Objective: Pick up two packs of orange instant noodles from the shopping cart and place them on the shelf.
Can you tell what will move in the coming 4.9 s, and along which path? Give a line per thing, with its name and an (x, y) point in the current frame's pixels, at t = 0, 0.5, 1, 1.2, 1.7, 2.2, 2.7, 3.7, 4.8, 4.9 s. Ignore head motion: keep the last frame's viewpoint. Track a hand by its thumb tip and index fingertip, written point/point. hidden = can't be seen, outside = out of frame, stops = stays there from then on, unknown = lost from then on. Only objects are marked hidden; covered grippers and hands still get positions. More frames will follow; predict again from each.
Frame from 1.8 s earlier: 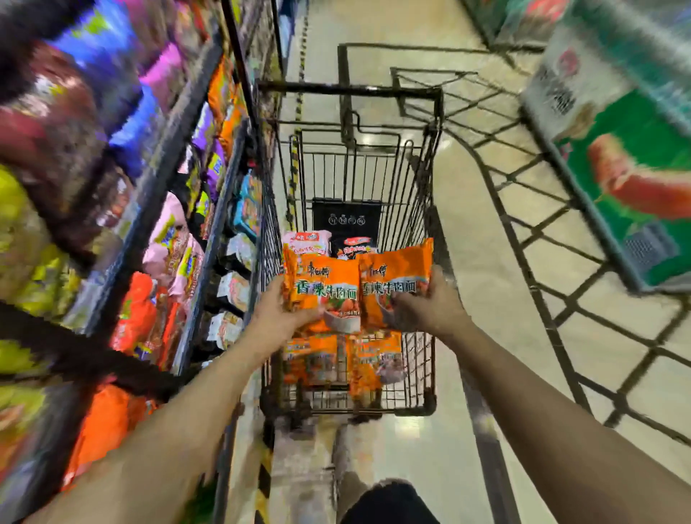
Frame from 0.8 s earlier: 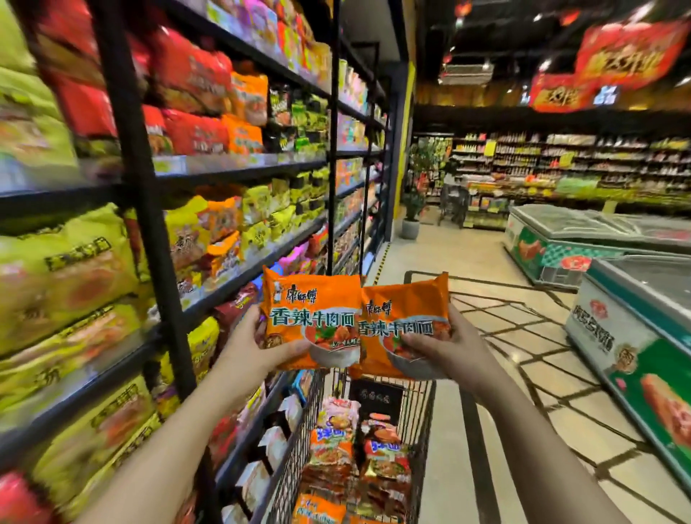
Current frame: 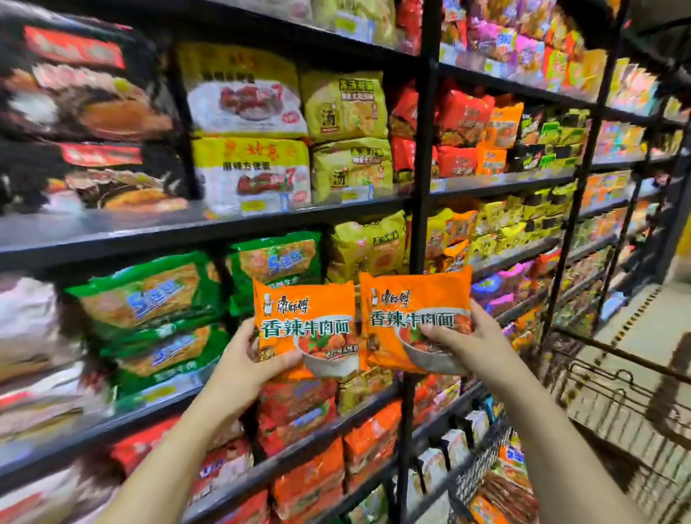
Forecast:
orange instant noodle pack: (308, 330) outside hidden hidden hidden hidden hidden hidden hidden hidden
orange instant noodle pack: (416, 321) (134, 384) outside outside hidden hidden hidden hidden hidden hidden
left hand: (300, 359)/(285, 324) outside unknown
right hand: (426, 333)/(433, 309) (123, 407)/(144, 364) outside unknown

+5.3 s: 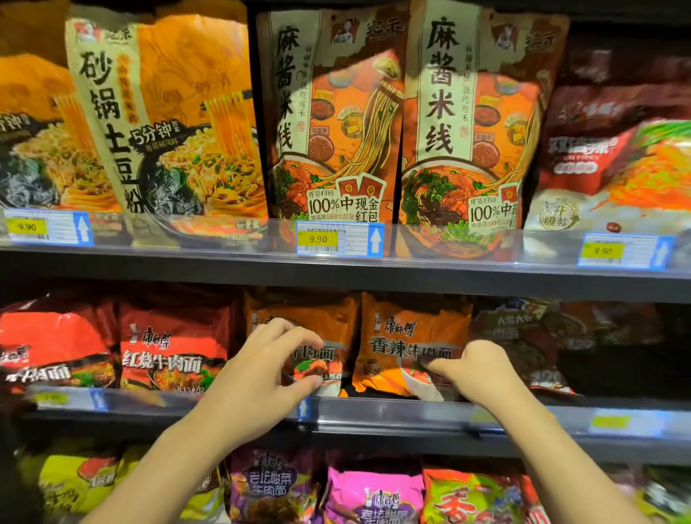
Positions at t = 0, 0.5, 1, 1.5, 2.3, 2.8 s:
left hand: (322, 377)/(325, 345) (350, 418)/(357, 337) (485, 498)/(479, 392) outside unknown
right hand: (426, 359)/(463, 379) (450, 405)/(492, 344) (611, 517)/(654, 415) outside unknown

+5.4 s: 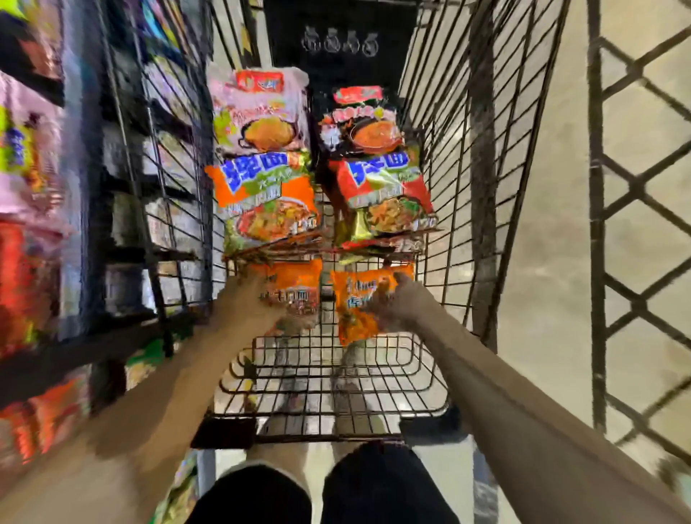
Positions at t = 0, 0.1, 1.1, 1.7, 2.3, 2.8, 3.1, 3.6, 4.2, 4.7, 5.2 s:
orange instant noodle pack: hidden (285, 292) (297, 296) (299, 297) (178, 104) hidden hidden hidden hidden hidden hidden
orange instant noodle pack: (370, 301) (371, 299) (365, 312) (362, 306) (534, 155) hidden hidden hidden hidden hidden hidden
right hand: (368, 308)/(393, 293) (366, 308)/(396, 288) (357, 313)/(372, 317) (356, 313)/(378, 290) (516, 193)/(656, 10) unknown

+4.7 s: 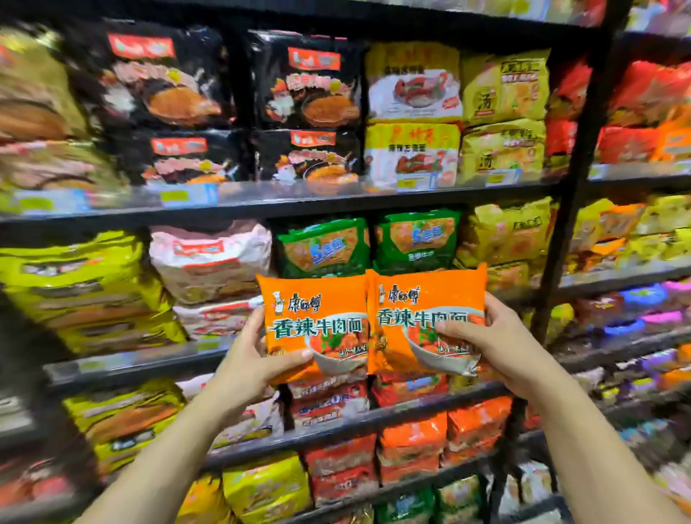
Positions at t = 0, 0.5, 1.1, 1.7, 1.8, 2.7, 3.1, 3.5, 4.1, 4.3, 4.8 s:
orange instant noodle pack: (315, 326) outside outside outside outside outside outside outside outside outside outside
orange instant noodle pack: (426, 321) (95, 378) outside outside outside outside outside outside outside outside outside
left hand: (310, 359)/(297, 314) outside outside outside outside outside outside outside outside outside outside
right hand: (438, 329)/(442, 303) (113, 385)/(134, 341) outside outside outside outside outside outside outside outside outside

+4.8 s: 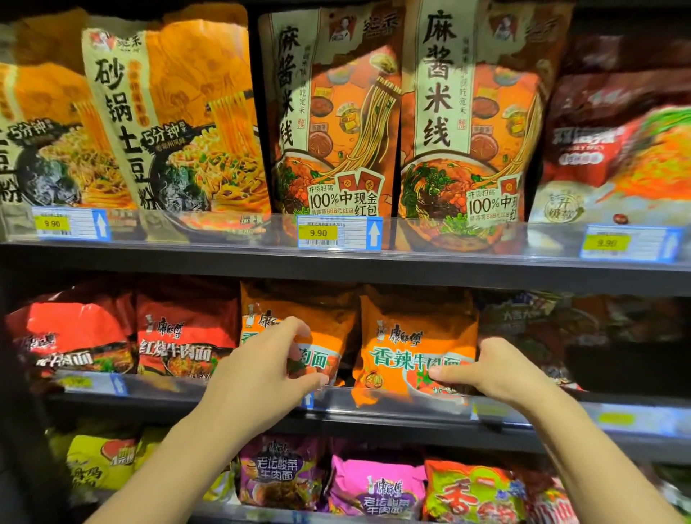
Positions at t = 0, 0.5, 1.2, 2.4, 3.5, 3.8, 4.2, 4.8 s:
left hand: (331, 372)/(312, 332) (356, 404)/(349, 342) outside/(602, 423) unknown
right hand: (426, 375)/(452, 378) (447, 403)/(492, 344) outside unknown

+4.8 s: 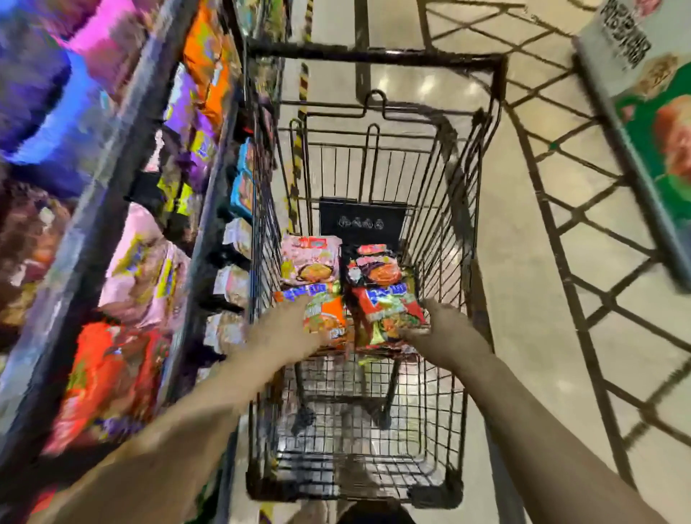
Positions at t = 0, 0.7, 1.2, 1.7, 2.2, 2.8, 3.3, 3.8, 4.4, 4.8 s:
orange and green noodle pack with blue lettering: (313, 310) (311, 312) (316, 310) (316, 300) (309, 233) (367, 14) hidden hidden hidden hidden
red and green noodle pack with blue lettering: (388, 312) (387, 313) (383, 312) (378, 302) (428, 236) outside hidden hidden hidden hidden
left hand: (330, 333)/(307, 292) (316, 336)/(293, 309) (332, 329)/(303, 307) (322, 322)/(303, 296) (310, 285)/(271, 232) (391, 185)/outside unknown
right hand: (397, 332)/(420, 299) (387, 322)/(407, 305) (385, 318)/(403, 308) (381, 310)/(393, 297) (431, 259)/(457, 231) outside unknown

